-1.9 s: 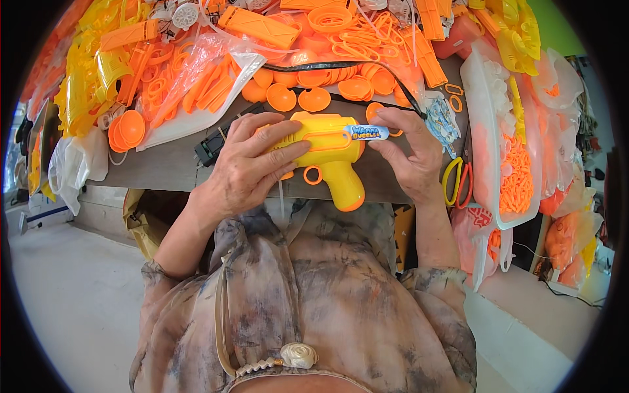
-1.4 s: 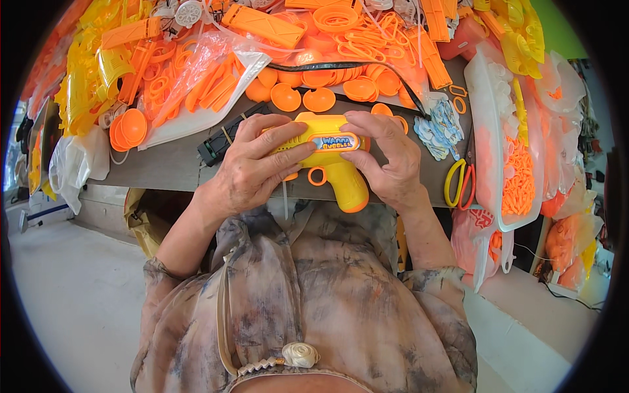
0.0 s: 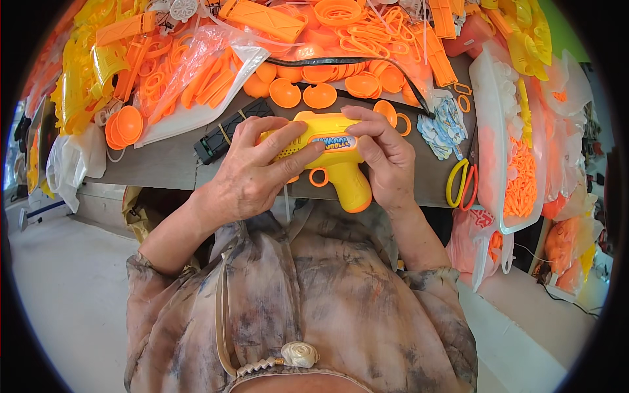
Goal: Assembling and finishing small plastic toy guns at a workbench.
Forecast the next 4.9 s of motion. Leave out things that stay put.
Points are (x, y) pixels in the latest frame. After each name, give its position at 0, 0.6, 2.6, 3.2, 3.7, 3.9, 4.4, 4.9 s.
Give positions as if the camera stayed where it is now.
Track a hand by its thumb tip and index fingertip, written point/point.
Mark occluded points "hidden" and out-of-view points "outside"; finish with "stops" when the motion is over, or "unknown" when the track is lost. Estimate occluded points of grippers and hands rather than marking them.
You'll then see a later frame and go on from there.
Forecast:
left hand: (290, 172)/(319, 149) (297, 172)/(317, 128) (76, 107)/(58, 101) (295, 158)/(300, 143) (283, 162)/(283, 155) (283, 159)/(282, 152) (290, 167)/(285, 151) (281, 159)/(288, 139)
right hand: (354, 143)/(348, 132) (352, 136)/(351, 114) (324, 199)/(314, 172) (539, 75)/(541, 68) unknown

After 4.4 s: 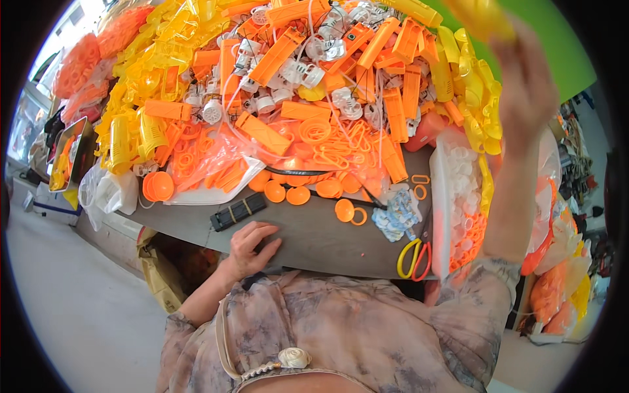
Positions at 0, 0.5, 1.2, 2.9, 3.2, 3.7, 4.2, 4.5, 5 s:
yellow toy gun half shell: (479, 17) (305, 240) (309, 224) stops
white motor pump with clear tube: hidden hidden hidden (310, 83) (295, 89) (291, 98) (351, 77) (348, 84) (358, 83)
white motor unit with black wires: hidden hidden hidden hidden hidden (319, 56) (319, 56) (322, 55) (265, 11)
orange rectangular battery case: (298, 12) (298, 12) (303, 9) outside outside (242, 8) hidden hidden hidden
orange wired battery case: hidden hidden hidden (268, 98) (268, 98) (268, 98) (259, 81) (273, 98) (296, 73)
left hand: (278, 242)/(276, 231) (271, 236)/(278, 224) (293, 24)/outside outside outside (249, 20)/(232, 23) (268, 57)/(260, 53) (313, 63)/(296, 58) outside
right hand: (482, 50)/(478, 33) (303, 287)/(298, 279) (309, 263)/(311, 248) (330, 97)/(345, 76) (297, 106)/(311, 75) (298, 110)/(305, 83) (370, 68)/(365, 62) (364, 77)/(362, 72) (375, 76)/(370, 75)

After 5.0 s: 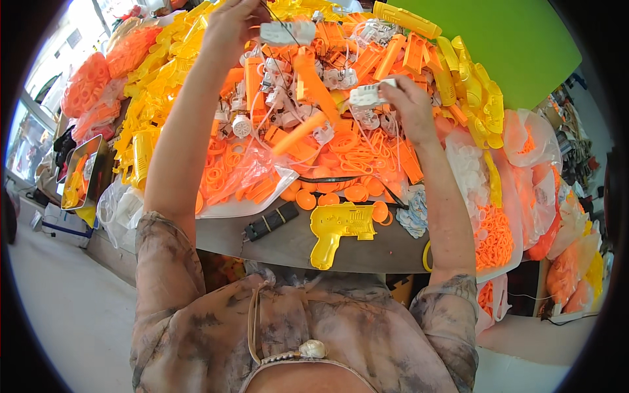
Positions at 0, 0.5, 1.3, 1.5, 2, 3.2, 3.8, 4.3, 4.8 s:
white motor pump with clear tube: (371, 94) (404, 58) (444, 139) (432, 134) (371, 88) (322, 55) (354, 100) (357, 202) (348, 197)
white motor unit with black wires: (287, 33) (219, 56) (69, 147) (88, 171) hidden hidden hidden hidden hidden
orange wired battery case: (316, 88) (361, 113) (377, 158) (368, 157) (312, 164) (321, 142) (337, 148) (347, 151) (347, 151)
left hand: outside/(251, 6) (201, 6)/(208, 20) (55, 144)/(59, 147) (79, 179)/(78, 185) (169, 111)/(165, 86) (304, 50)/(320, 62) (341, 106)/(345, 106) (349, 208)/(348, 193) (340, 206)/(336, 201)
right hand: (385, 87)/(379, 87) (437, 52)/(418, 47) (473, 132)/(452, 117) (463, 130)/(441, 114) (407, 62)/(382, 69) (371, 75)/(360, 76) (365, 136)/(356, 133) (357, 227)/(361, 229) (353, 224)/(357, 228)

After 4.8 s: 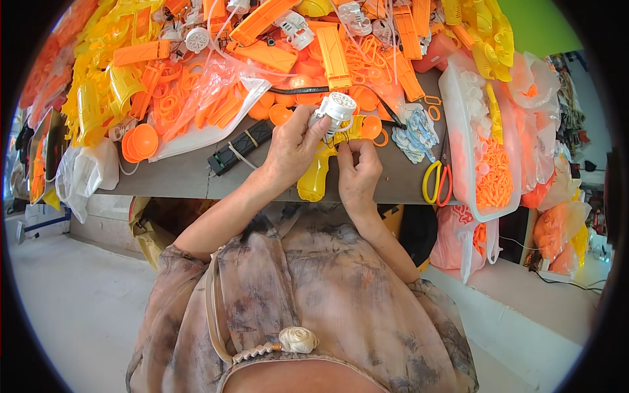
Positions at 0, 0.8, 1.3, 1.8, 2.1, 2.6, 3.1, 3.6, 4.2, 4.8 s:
white motor pump with clear tube: (335, 111) (333, 108) (349, 122) (346, 118) (349, 125) (347, 122) (352, 122) (353, 124) (336, 125) (336, 124)
orange wired battery case: (333, 57) (333, 57) (333, 57) (333, 57) (333, 57) (333, 57) (330, 49) (312, 90) (291, 143) (278, 150)
left hand: (326, 122)/(319, 117) (323, 119)/(319, 117) (338, 127)/(331, 114) (335, 129)/(331, 111) (334, 133)/(335, 111) (325, 138)/(316, 105) (317, 96)/(344, 83) (294, 100)/(313, 85) (301, 157)/(296, 122) (294, 153)/(298, 126)
right hand: (342, 144)/(347, 149) (337, 146)/(345, 149) (339, 146)/(344, 134) (341, 165)/(340, 142) (338, 168)/(334, 143) (350, 128)/(358, 110) (370, 123)/(365, 108) (369, 126)/(364, 111) (338, 133)/(348, 118) (339, 132)/(348, 117)

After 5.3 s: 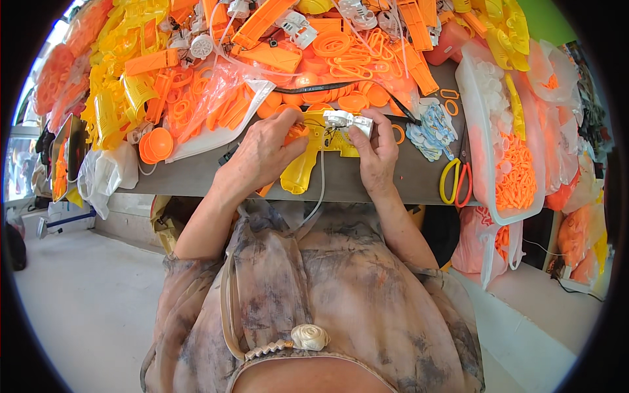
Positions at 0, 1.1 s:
orange wired battery case: (283, 155) (303, 152)
left hand: (304, 138)/(296, 124) (309, 132)/(313, 111)
right hand: (351, 130)/(361, 114) (363, 124)/(364, 113)

